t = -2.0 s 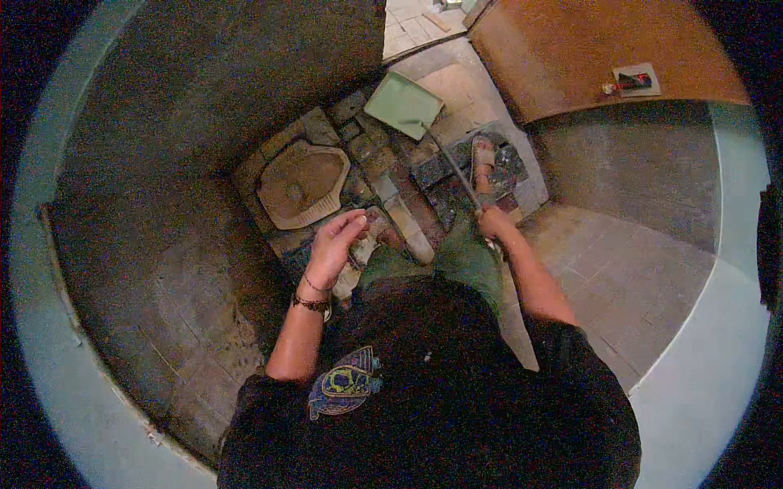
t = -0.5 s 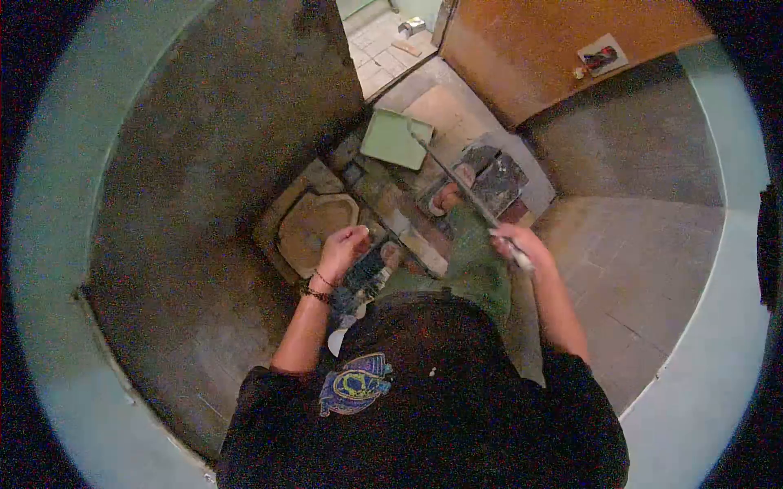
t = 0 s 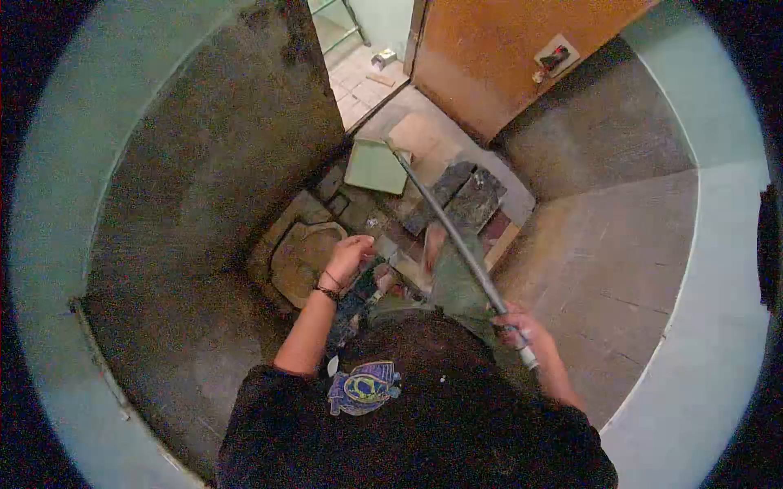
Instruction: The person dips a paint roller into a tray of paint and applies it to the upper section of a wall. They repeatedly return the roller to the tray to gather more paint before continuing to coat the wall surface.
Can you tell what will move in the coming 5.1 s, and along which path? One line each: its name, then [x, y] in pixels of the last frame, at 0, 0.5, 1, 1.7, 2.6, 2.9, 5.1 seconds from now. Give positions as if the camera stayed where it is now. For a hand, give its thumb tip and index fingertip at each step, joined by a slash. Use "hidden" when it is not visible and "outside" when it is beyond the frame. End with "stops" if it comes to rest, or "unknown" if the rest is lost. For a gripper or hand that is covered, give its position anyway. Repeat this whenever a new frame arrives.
paint roller on long grey pole: [453, 232] [474, 187] [481, 180] [718, 248] [677, 307] [721, 249] hidden
left hand: [370, 237]/[372, 240] [395, 241]/[394, 245] [492, 178]/[493, 176] [672, 321]/[689, 284] [444, 185]/[436, 185] [554, 132]/[548, 121] [652, 7]/[643, 1]
right hand: [497, 320]/[490, 311] [490, 335]/[498, 316] [525, 329]/[539, 317] [567, 315]/[572, 317] [546, 340]/[549, 346] [562, 316]/[567, 322] [679, 183]/[675, 184]

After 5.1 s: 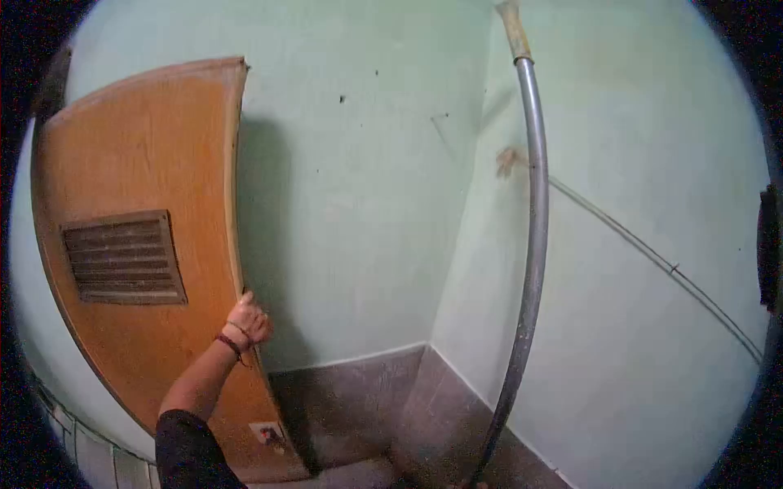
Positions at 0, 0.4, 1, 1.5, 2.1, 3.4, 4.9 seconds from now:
paint roller on long grey pole: [537, 220] [542, 208] [548, 188] [603, 147] [657, 23] outside outside
orange wooden door with vent: [153, 287] [146, 275] [126, 237] [126, 237] [126, 237] [172, 181] [157, 186]

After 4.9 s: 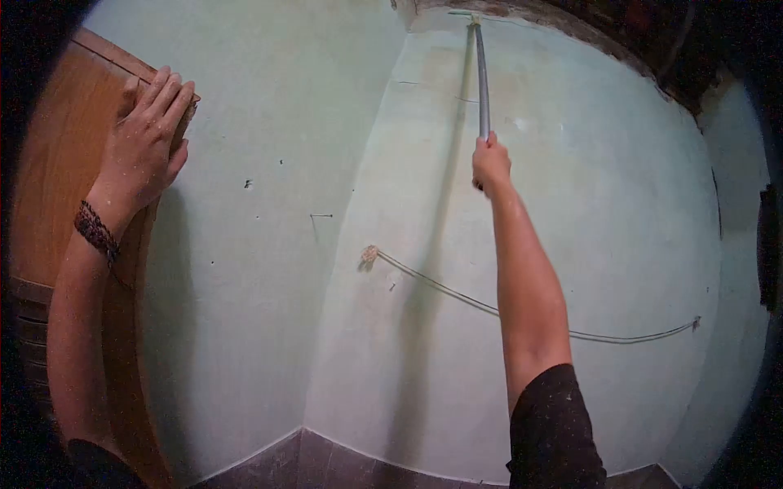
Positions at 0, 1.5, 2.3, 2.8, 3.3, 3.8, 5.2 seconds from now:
paint roller on long grey pole: [483, 92] [480, 121] [478, 152] [453, 140] [461, 106] [504, 115] [512, 92]
orange wooden door with vent: [55, 251] [67, 243] [63, 247] [53, 251] [56, 243] [61, 243] [74, 249]
right hand: [481, 138]/[486, 137] [480, 185]/[489, 177] [471, 234]/[482, 222] [426, 219]/[442, 208] [440, 166]/[451, 162] [508, 175]/[510, 170] [535, 136]/[537, 139]

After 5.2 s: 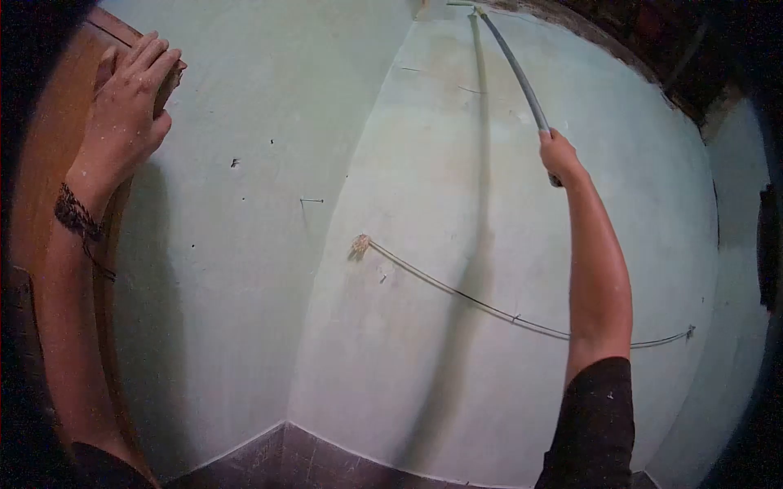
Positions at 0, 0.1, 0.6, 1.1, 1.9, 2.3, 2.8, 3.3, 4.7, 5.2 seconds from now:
paint roller on long grey pole: [524, 83] [513, 76] [514, 154] [463, 58] [435, 65] [422, 117] [419, 135] [416, 80] [397, 149] [412, 140]
orange wooden door with vent: [39, 232] [37, 229] [42, 225] [42, 228] [49, 234] [45, 237] [43, 226] [36, 230] [40, 251] [46, 240]
left hand: [140, 111]/[170, 46] [141, 107]/[170, 47] [145, 108]/[172, 49] [152, 100]/[167, 62] [156, 91]/[157, 70] [155, 88]/[157, 67] [157, 91]/[160, 72] [155, 93]/[160, 76] [156, 110]/[163, 82] [153, 112]/[172, 64]
right hand: [544, 131]/[546, 135] [529, 122]/[532, 127] [526, 254]/[537, 242] [472, 102]/[484, 109] [440, 120]/[453, 125] [410, 219]/[428, 215] [402, 241]/[421, 241] [404, 147]/[416, 154] [373, 255]/[389, 262] [389, 235]/[402, 242]

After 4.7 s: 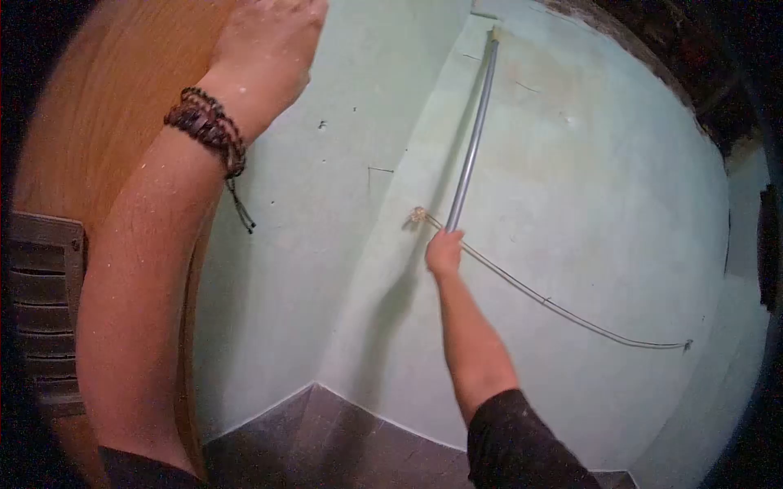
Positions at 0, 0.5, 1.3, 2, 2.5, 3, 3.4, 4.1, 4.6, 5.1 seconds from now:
paint roller on long grey pole: [476, 132] [492, 127] [500, 172] [522, 224] [564, 180] [566, 181] [541, 231] [552, 214] [559, 203] [584, 140]
orange wooden door with vent: [80, 196] [101, 176] [218, 208] stops
left hand: [292, 43]/[302, 16] [278, 46]/[316, 0] [389, 236]/[403, 191] [505, 334]/[490, 309] [556, 227]/[543, 215] [557, 228]/[545, 214] [516, 336]/[502, 314] unknown
right hand: [442, 226]/[454, 234] [461, 209]/[470, 217] [468, 273]/[475, 279] [485, 366]/[476, 358] [535, 259]/[527, 252] [539, 258]/[530, 254] [481, 375]/[475, 363] unknown

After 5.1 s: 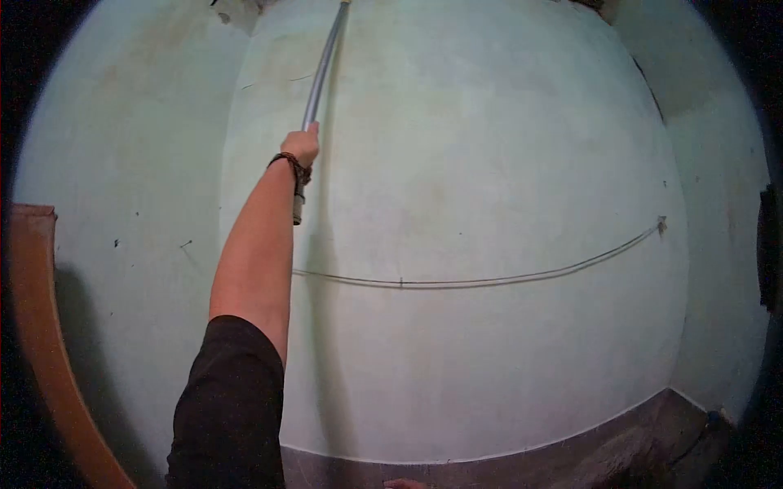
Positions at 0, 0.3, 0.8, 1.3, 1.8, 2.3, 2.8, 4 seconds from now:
paint roller on long grey pole: [317, 92] [335, 160] [342, 220] [375, 132] [361, 125] [336, 54] [380, 49] [477, 246]
left hand: [317, 126]/[312, 157] [343, 237]/[341, 265] [361, 354]/[357, 368] [359, 360]/[354, 350] [346, 373]/[344, 374] [284, 388]/[282, 395] [325, 405]/[322, 410] [396, 413]/[393, 396]
right hand: [386, 488]/[384, 482] [388, 485]/[387, 480] [366, 407]/[367, 396] [399, 245]/[414, 217] [375, 205]/[390, 180] [340, 105]/[359, 92] [414, 104]/[432, 100] [479, 470]/[500, 453]

